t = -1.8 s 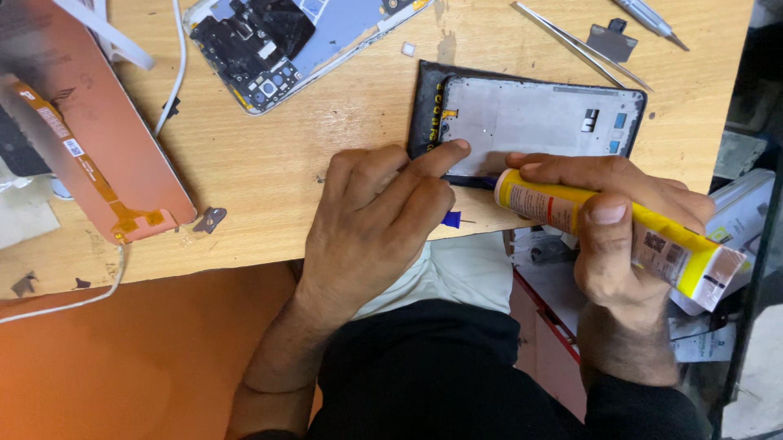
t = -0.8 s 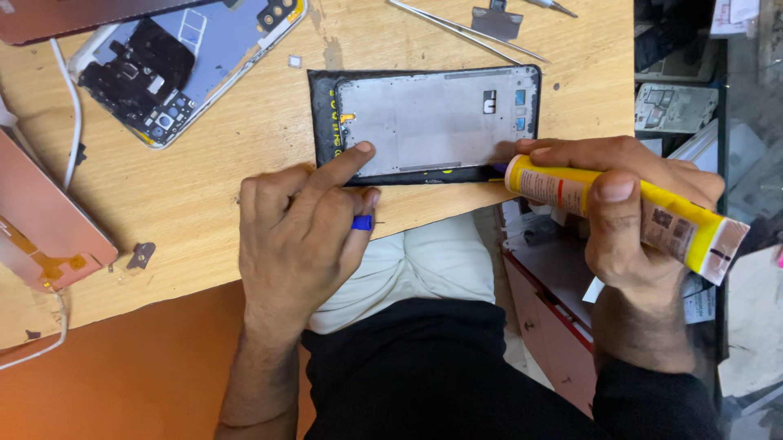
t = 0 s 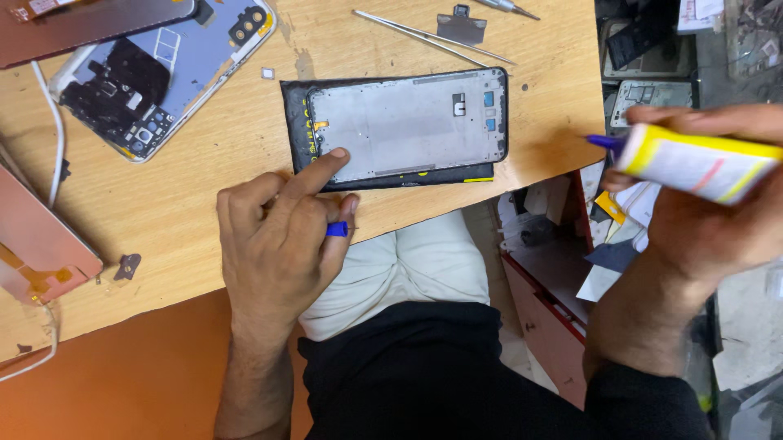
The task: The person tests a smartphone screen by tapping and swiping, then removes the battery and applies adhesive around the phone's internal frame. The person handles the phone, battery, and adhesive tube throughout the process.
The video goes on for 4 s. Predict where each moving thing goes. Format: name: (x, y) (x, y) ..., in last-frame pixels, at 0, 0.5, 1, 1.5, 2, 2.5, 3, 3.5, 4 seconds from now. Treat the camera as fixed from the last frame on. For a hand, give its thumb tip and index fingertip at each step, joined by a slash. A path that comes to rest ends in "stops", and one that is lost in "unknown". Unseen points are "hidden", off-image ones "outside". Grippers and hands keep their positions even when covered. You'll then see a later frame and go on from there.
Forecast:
yellow and white adhesive tube: (697, 165) (651, 163) (633, 148) (638, 150) (634, 153) (632, 159) (679, 185) (655, 191) (633, 185)
small blue pin cap: (336, 229) (425, 218) (428, 219) (428, 219) (428, 219) (426, 218) (426, 218) (398, 152) (375, 202)
phone frame with silver plate: (409, 125) (422, 131) (423, 129) (423, 129) (422, 129) (422, 127) (419, 126) (422, 132) (436, 155)
black pad with yellow lettering: (297, 127) (297, 127) (297, 127) (297, 127) (297, 127) (297, 127) (297, 127) (447, 180) (457, 198)
left hand: (354, 199)/(328, 218) (442, 201)/(406, 211) (443, 202)/(406, 209) (444, 204)/(407, 210) (443, 202)/(406, 209) (442, 202)/(405, 206) (439, 204)/(407, 203) (423, 197)/(377, 161) (428, 230)/(367, 188)
right hand: outside/(681, 122) (632, 130)/(613, 101) (629, 113)/(593, 94) (636, 118)/(599, 95) (630, 121)/(598, 94) (629, 131)/(591, 108) (697, 166)/(664, 121) (689, 173)/(637, 133) (647, 164)/(614, 130)

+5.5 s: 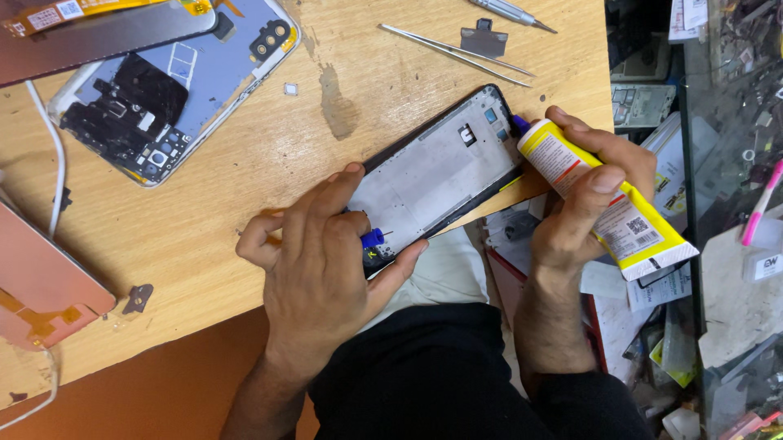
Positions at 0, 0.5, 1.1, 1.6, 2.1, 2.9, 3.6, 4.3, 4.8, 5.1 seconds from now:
yellow and white adhesive tube: (599, 198) (614, 225) (638, 219) (637, 217) (640, 219) (650, 197) (561, 255) (534, 263) (441, 118) (370, 93)
small blue pin cap: (372, 238) (370, 234) (369, 235) (370, 235) (370, 234) (368, 231) (368, 336) (411, 317) (274, 231) (268, 224)
phone frame with silver plate: (431, 175) (435, 174) (437, 175) (438, 175) (440, 173) (437, 174) (385, 156) (385, 156) (368, 155) (361, 172)
black pad with yellow lettering: (455, 213) (458, 210) (459, 210) (461, 210) (462, 208) (462, 211) (271, 223) (271, 223) (270, 198) (265, 187)
left hand: (420, 248)/(356, 223) (420, 244)/(356, 223) (421, 245)/(356, 223) (421, 246)/(356, 223) (422, 245)/(356, 222) (420, 247)/(356, 222) (404, 341)/(372, 315) (431, 326)/(412, 303) (336, 220)/(262, 224) (328, 217)/(256, 212)
right hand: (610, 177)/(588, 139) (621, 202)/(598, 169) (650, 200)/(611, 169) (645, 196)/(609, 165) (648, 201)/(610, 171) (691, 173)/(614, 174) (559, 279)/(527, 228) (518, 288)/(497, 240) (375, 132)/(355, 130) (297, 107)/(300, 118)

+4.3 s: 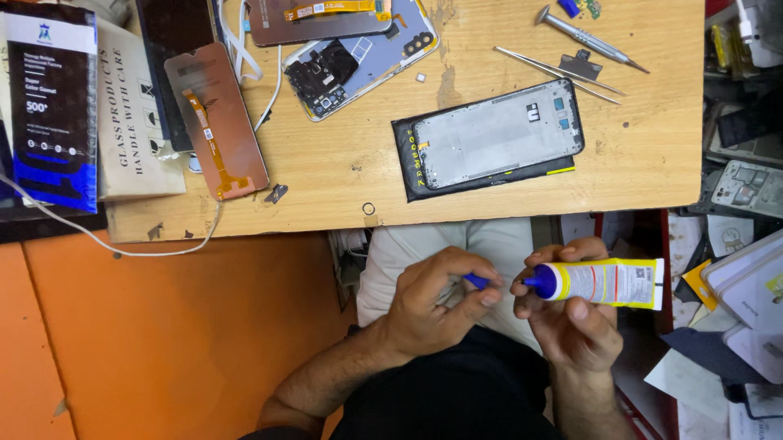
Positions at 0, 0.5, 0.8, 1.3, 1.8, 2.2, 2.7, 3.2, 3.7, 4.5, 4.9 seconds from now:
yellow and white adhesive tube: (599, 282) (510, 107) (458, 90) (463, 91) (467, 91) (464, 108) (667, 302) (666, 313) (658, 309) stops
small blue pin cap: (477, 281) (403, 191) (405, 189) (406, 190) (408, 189) (407, 190) (401, 249) (512, 280) (519, 283) stops
phone frame with silver plate: (498, 133) (485, 141) (474, 159) (480, 162) (486, 163) (482, 142) (520, 123) stops
black pad with yellow lettering: (410, 159) (409, 158) (406, 155) (410, 159) (415, 159) (419, 163) (425, 145) stops
left hand: (492, 293)/(481, 271) (441, 198)/(395, 176) (436, 195)/(394, 170) (438, 194)/(397, 171) (440, 194)/(399, 172) (441, 197)/(398, 174) (414, 253)/(418, 245) (535, 301)/(527, 275) (542, 301)/(538, 277) stops
right hand: (579, 299)/(569, 258) (498, 111)/(482, 119) (452, 97)/(447, 112) (455, 101)/(454, 118) (460, 103)/(458, 116) (482, 118)/(474, 133) (661, 332)/(644, 288) (613, 318)/(614, 262) (616, 321)/(608, 268) stops

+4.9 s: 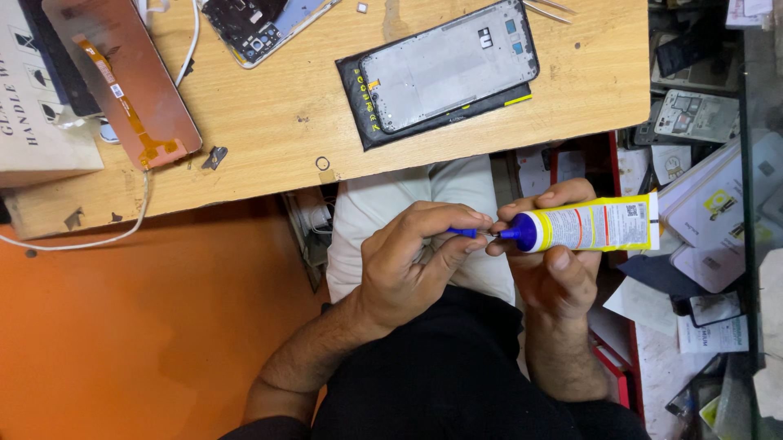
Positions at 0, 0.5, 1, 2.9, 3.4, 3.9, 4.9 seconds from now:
yellow and white adhesive tube: (585, 226) (595, 227) (590, 241) outside outside outside hidden
small blue pin cap: (464, 232) (471, 233) (480, 233) outside outside outside hidden
phone frame with silver plate: (450, 66) (450, 66) (450, 66) (451, 75) (451, 79) (445, 74) outside
left hand: (480, 241)/(471, 218) (479, 232)/(476, 213) (497, 256)/(479, 223) (442, 145)/(431, 103) (431, 148)/(418, 109) (428, 144)/(415, 104) (392, 93)/(404, 70)
right hand: (559, 253)/(547, 204) (549, 251)/(549, 206) (523, 257)/(537, 207) outside outside outside (666, 265)/(687, 263)

